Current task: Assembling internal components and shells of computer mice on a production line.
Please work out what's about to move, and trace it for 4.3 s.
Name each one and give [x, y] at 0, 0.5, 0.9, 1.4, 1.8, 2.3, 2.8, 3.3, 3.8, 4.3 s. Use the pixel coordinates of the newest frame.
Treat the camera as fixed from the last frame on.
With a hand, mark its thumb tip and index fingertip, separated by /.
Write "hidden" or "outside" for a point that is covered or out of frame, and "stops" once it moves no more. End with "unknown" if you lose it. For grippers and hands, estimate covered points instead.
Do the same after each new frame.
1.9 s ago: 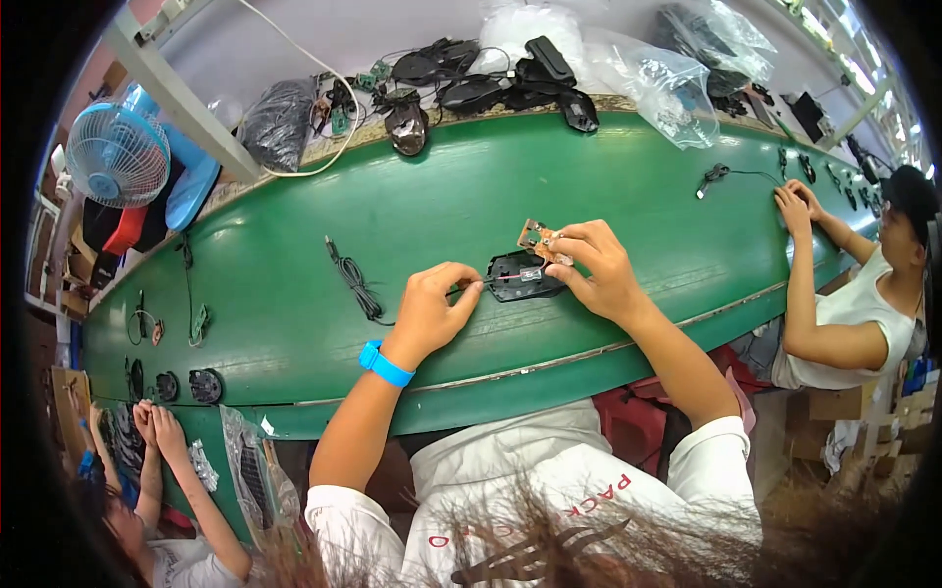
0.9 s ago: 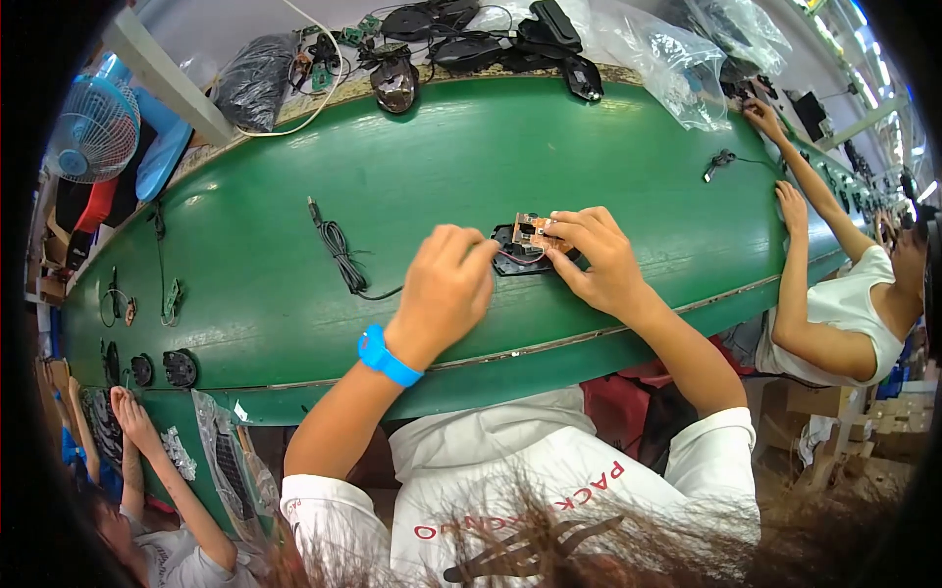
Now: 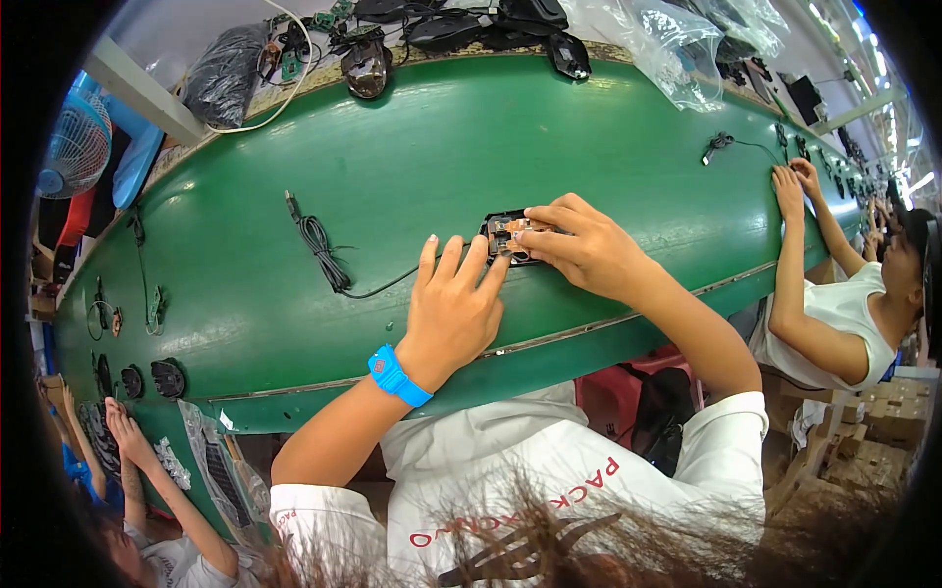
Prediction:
black mouse bottom shell: [520, 238] [520, 238] [520, 238] [540, 231] [547, 227] [554, 221] [553, 218] [564, 217] [572, 216] [569, 211]
orange circuit board with cable: [521, 235] [526, 238] [526, 241] [525, 239] [532, 240] [538, 237] [540, 237] [541, 234] [549, 232] [550, 230]
left hand: [486, 292]/[502, 256] [477, 303]/[495, 263] [479, 306]/[491, 264] [486, 287]/[523, 248] [490, 281]/[525, 251] [496, 282]/[532, 249] [499, 283]/[535, 247] [499, 279]/[534, 242] [506, 273]/[541, 239] [511, 274]/[547, 239]
right hand: [537, 255]/[522, 238] [558, 255]/[524, 238] [549, 287]/[530, 245] [549, 289]/[532, 246] [580, 271]/[560, 243] [572, 275]/[559, 242] [564, 284]/[557, 258] [566, 278]/[556, 255] [591, 235]/[586, 223] [590, 244]/[576, 232]

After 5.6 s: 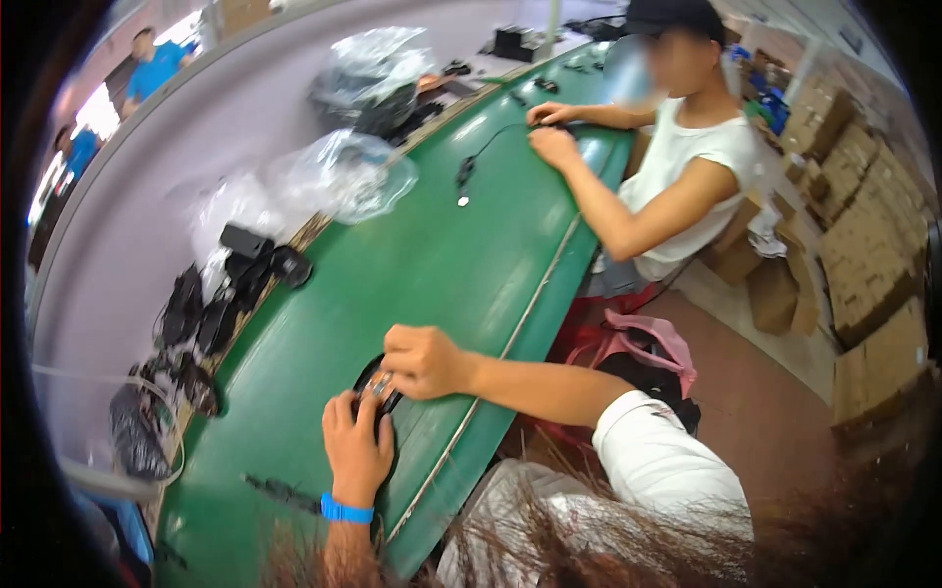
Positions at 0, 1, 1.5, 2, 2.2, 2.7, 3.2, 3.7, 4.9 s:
black mouse bottom shell: [378, 385] [383, 376] [391, 371] [394, 369] [397, 360] [405, 362] [424, 353] [402, 355] hidden
orange circuit board with cable: [378, 387] [381, 379] [388, 376] [393, 373] [396, 364] [405, 366] [424, 356] [397, 359] hidden
left hand: [381, 420]/[373, 396] [399, 424]/[380, 391] [421, 479]/[418, 469] [415, 480]/[414, 474] [416, 474]/[415, 467] [428, 474]/[424, 460] [445, 465]/[438, 448] [397, 473]/[395, 467] [343, 544]/[331, 538]
right hand: [394, 372]/[393, 369] [398, 361]/[400, 362] [400, 352]/[398, 355] [407, 342]/[405, 344] [409, 336]/[407, 338] [419, 341]/[414, 343] [421, 336]/[418, 340] [391, 177]/[382, 162] [382, 184]/[387, 182]

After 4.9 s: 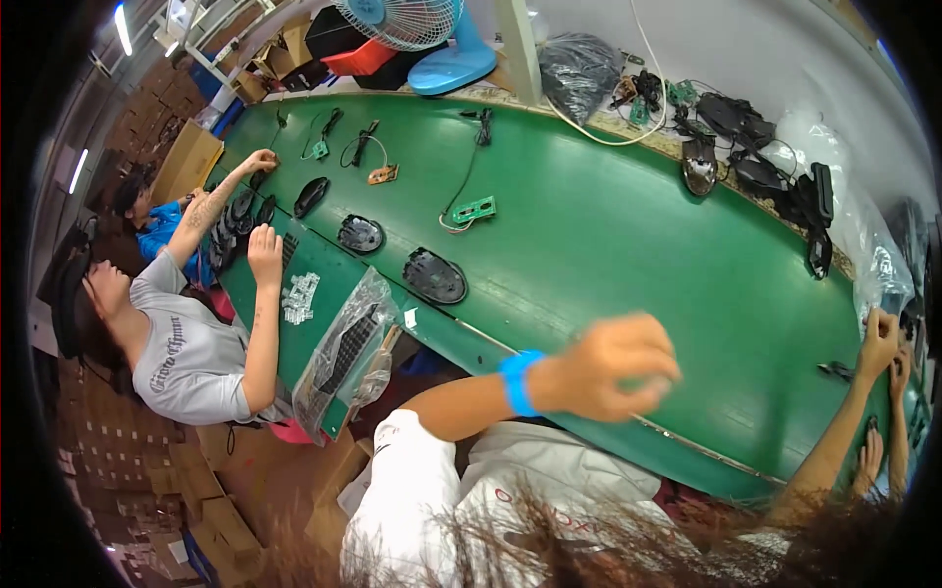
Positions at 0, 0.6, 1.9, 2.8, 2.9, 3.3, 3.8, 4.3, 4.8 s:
black mouse bottom shell: [434, 276] [514, 287] [690, 360] [720, 372] stops
green and orange circuit board with cable: [474, 210] [474, 210] [474, 210] [474, 210] [474, 210] [497, 223] [672, 280] [740, 332] [764, 374]
small clear plastic lens: hidden [732, 343] [682, 359] [705, 369] stops
left hand: [653, 380]/[667, 372] [507, 309]/[509, 249] [668, 384]/[695, 345] [553, 243]/[576, 223] [456, 221]/[476, 196] [494, 229]/[495, 204] [648, 289]/[673, 284] [684, 354]/[706, 329] [673, 348]/[684, 341]
right hand: [871, 313]/[871, 316] [752, 352]/[755, 334] [694, 378]/[693, 368] [753, 375]/[751, 366] [750, 374]/[748, 366] [743, 363]/[739, 356] [654, 318]/[676, 293] [723, 352]/[744, 339] [753, 393]/[769, 385]

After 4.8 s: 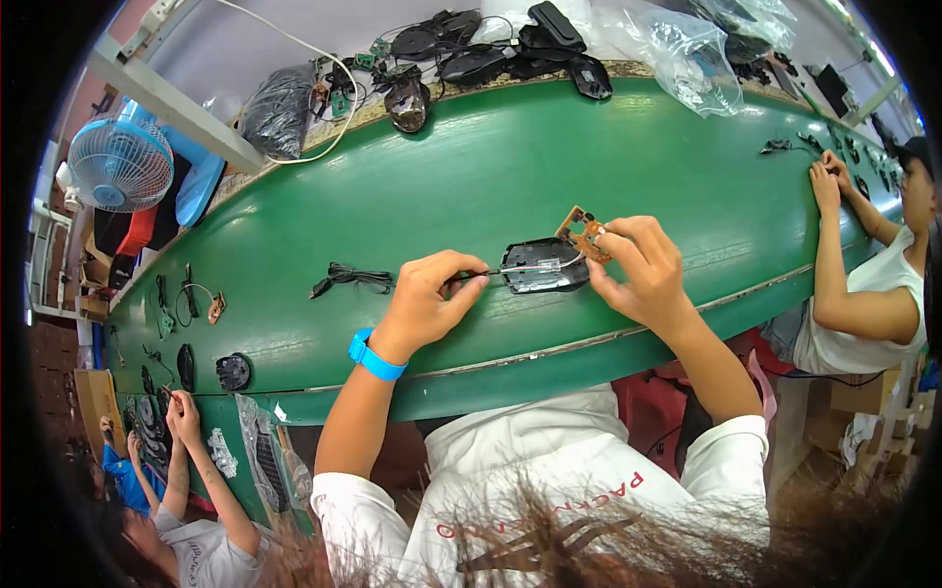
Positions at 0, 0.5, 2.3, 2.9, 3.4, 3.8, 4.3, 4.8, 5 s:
black mouse bottom shell: [545, 265] [545, 265] [545, 265] [545, 265] [545, 265] [583, 258] [594, 257] stops
green and orange circuit board with cable: [586, 235] [579, 258] [586, 249] [575, 256] [579, 261] [578, 259] [591, 259] [597, 260] [599, 259]
left hand: [480, 282]/[483, 269] [495, 273]/[496, 268] [548, 304]/[557, 273] [549, 305]/[561, 275] [538, 314]/[559, 278] [526, 317]/[562, 278] [547, 294]/[580, 270] [556, 293]/[589, 270] [559, 292]/[590, 268]
right hand: [599, 257]/[603, 240] [594, 284]/[597, 263] [609, 266]/[597, 250] [599, 273]/[575, 262] [613, 277]/[580, 267] [612, 284]/[583, 266] [635, 282]/[614, 264] [639, 294]/[614, 272] [634, 295]/[612, 277]

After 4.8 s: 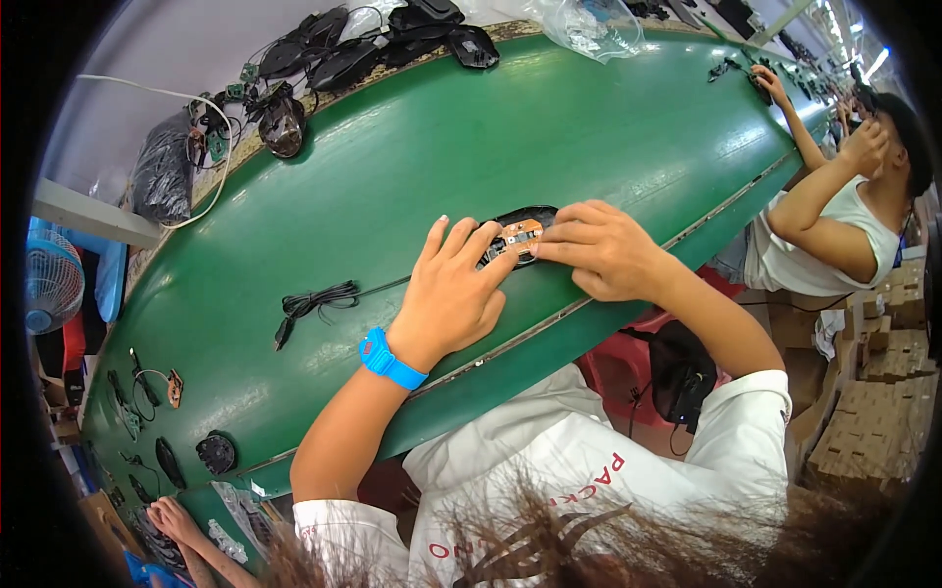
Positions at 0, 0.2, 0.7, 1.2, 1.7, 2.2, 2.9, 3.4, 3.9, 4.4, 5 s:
black mouse bottom shell: [520, 237] [522, 235] [530, 231] [533, 229] [539, 225] [549, 220] [560, 225] [576, 210] stops
green and orange circuit board with cable: [518, 238] [521, 236] [528, 233] [531, 230] [540, 227] [548, 221] [560, 226] [571, 211] stops
left hand: [484, 285]/[512, 253] [486, 284]/[513, 250] [493, 279]/[518, 245] [501, 276]/[526, 242] [504, 273]/[530, 241] [508, 273]/[533, 240] [515, 308]/[542, 277] [539, 383]/[570, 360] [537, 381]/[567, 363] [542, 378]/[569, 350] [540, 377]/[571, 358]
right hand: [572, 262]/[540, 248] [568, 265]/[539, 253] [565, 258]/[549, 250] [574, 243]/[551, 224] [581, 232]/[551, 217] [586, 248]/[559, 232] [588, 228]/[571, 198] [580, 77]/[580, 50] [571, 67]/[568, 53] [587, 61]/[580, 51] [603, 50]/[602, 49]

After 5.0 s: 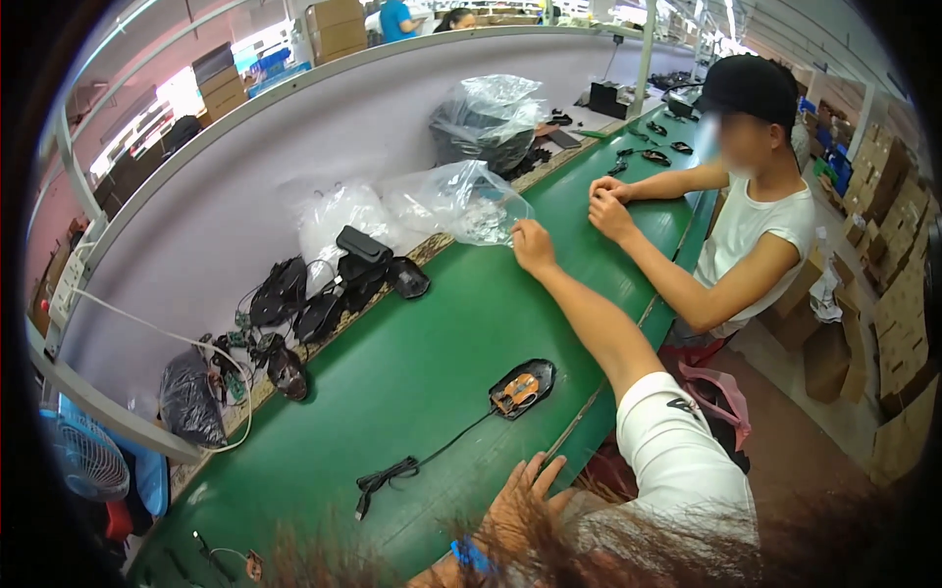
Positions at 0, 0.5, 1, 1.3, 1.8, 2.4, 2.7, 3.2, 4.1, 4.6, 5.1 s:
black mouse bottom shell: outside outside outside outside [415, 545] [416, 543] [425, 535] [417, 540] [433, 535] stops
orange circuit board with cable: [255, 566] [255, 566] [255, 566] [255, 566] [255, 566] [255, 566] [255, 566] [255, 566] [310, 556] [313, 555] [327, 548]
small clear plastic lens: hidden hidden hidden [455, 478] [463, 466] [426, 527] [433, 531] [422, 535] [435, 526] [435, 526] hidden
left hand: [555, 514]/[574, 492] [569, 507]/[581, 478] [419, 566]/[404, 552] outside [442, 560]/[394, 537] [450, 550]/[417, 535] [456, 550]/[432, 534] [451, 556]/[413, 536] [307, 559]/[282, 538] [313, 558]/[307, 548] [343, 545]/[347, 539]
right hand: [510, 230]/[509, 228] [505, 237]/[500, 233] [482, 465]/[455, 468] [480, 473]/[443, 477] [476, 461]/[461, 459] [445, 524]/[434, 525] [455, 488]/[442, 492] [454, 480]/[441, 486] [452, 468]/[441, 471] [440, 473]/[428, 474] [365, 553]/[345, 529]

